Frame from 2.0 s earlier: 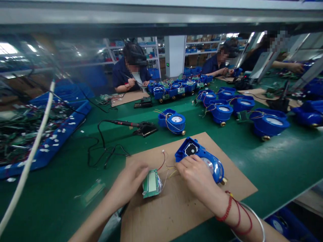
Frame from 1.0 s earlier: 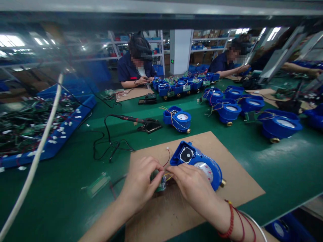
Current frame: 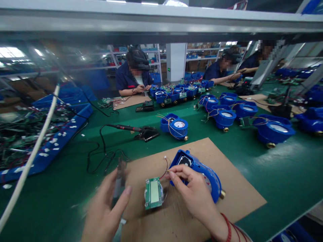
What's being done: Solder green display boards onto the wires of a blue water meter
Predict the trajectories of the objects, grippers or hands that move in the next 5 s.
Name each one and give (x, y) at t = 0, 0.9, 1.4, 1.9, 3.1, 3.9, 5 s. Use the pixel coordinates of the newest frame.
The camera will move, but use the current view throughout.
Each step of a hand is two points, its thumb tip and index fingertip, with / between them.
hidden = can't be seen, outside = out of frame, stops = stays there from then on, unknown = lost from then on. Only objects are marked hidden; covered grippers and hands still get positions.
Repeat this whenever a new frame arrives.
dark-handled wire cutters: (119, 182) (156, 187) (156, 187) stops
left hand: (127, 185)/(122, 169) (150, 197)/(154, 179) (150, 197)/(154, 180) (150, 197)/(155, 181) (150, 200)/(151, 179) (150, 201)/(150, 182) (150, 200)/(152, 182)

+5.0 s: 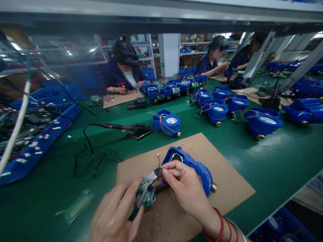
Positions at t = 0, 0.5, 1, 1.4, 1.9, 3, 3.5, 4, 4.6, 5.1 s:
dark-handled wire cutters: (146, 190) (145, 190) (145, 192) (144, 190) (144, 190) (146, 186) (146, 186) (140, 185) (143, 193) (147, 197)
left hand: (139, 201)/(141, 182) (138, 201)/(142, 184) (139, 204)/(141, 185) (138, 201)/(141, 184) (136, 198)/(140, 182) (134, 192)/(139, 177) (136, 191)/(140, 179) (134, 192)/(135, 178) (135, 200)/(137, 182) (136, 200)/(141, 183)
right hand: (163, 171)/(161, 171) (163, 171)/(160, 172) (162, 172)/(159, 173) (162, 173)/(159, 173) (162, 174)/(159, 174) (162, 173)/(160, 173) (162, 173)/(160, 173) (161, 173)/(160, 173) (163, 172)/(154, 177) (168, 178)/(154, 173)

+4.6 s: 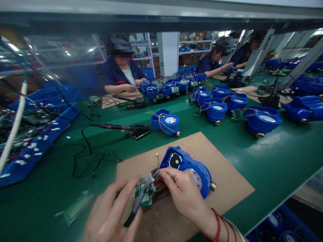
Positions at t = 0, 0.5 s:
right hand: (162, 172)/(153, 177) (167, 177)/(153, 173)

